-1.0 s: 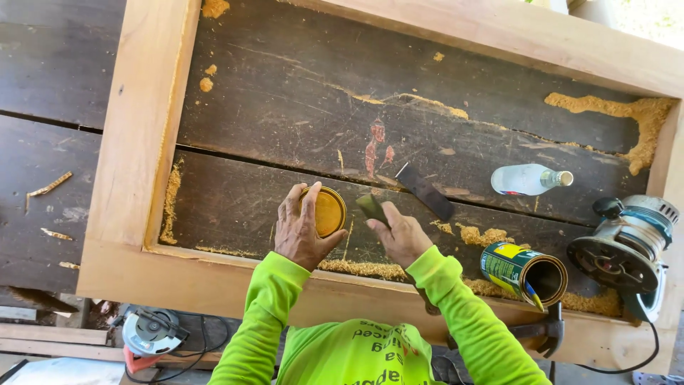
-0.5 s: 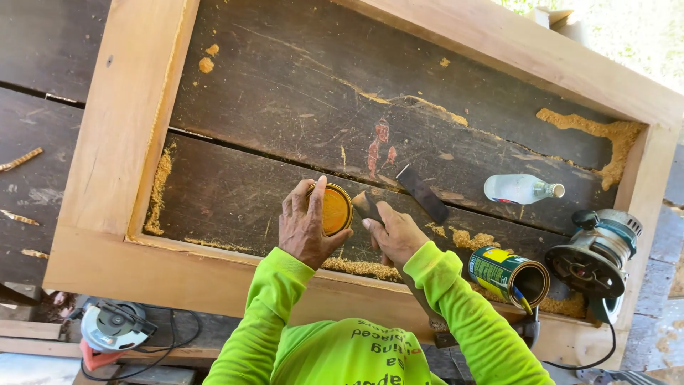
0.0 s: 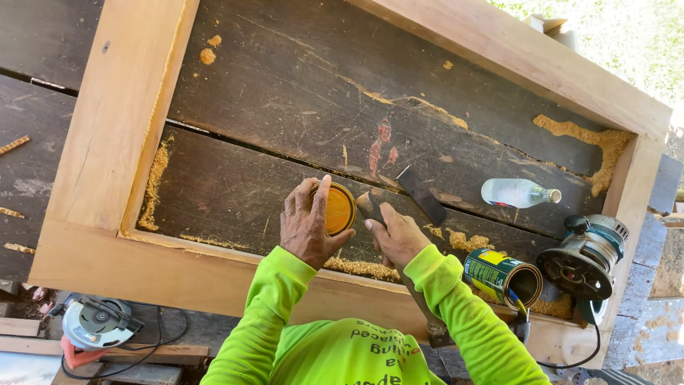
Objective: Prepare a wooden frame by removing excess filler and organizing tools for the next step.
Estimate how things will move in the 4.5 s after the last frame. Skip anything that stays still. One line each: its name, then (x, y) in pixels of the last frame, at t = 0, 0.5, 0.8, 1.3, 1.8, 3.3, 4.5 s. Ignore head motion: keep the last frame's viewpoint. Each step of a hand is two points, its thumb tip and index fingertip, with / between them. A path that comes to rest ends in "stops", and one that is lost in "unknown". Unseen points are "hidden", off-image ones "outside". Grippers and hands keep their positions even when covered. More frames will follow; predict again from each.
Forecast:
small can with orange lid: (335, 210) (336, 210) (336, 212) (337, 216) (332, 214) (334, 226) (335, 230)
long metal chisel: (401, 262) (406, 259) (403, 257) (415, 263) (397, 265) (412, 264) hidden
dark flat putty scraper: (421, 195) (421, 195) (421, 195) (421, 195) (421, 195) (416, 216) (378, 229)
left hand: (350, 235)/(325, 176) (350, 238)/(327, 178) (349, 238)/(329, 179) (354, 247)/(316, 182) (350, 245)/(307, 186) (349, 256)/(315, 192) (351, 259)/(316, 195)
right hand: (367, 221)/(379, 225) (368, 222)/(383, 221) (368, 224)/(384, 222) (395, 225)/(391, 216) (386, 223)/(384, 212) (412, 206)/(414, 204) (369, 230)/(371, 221)

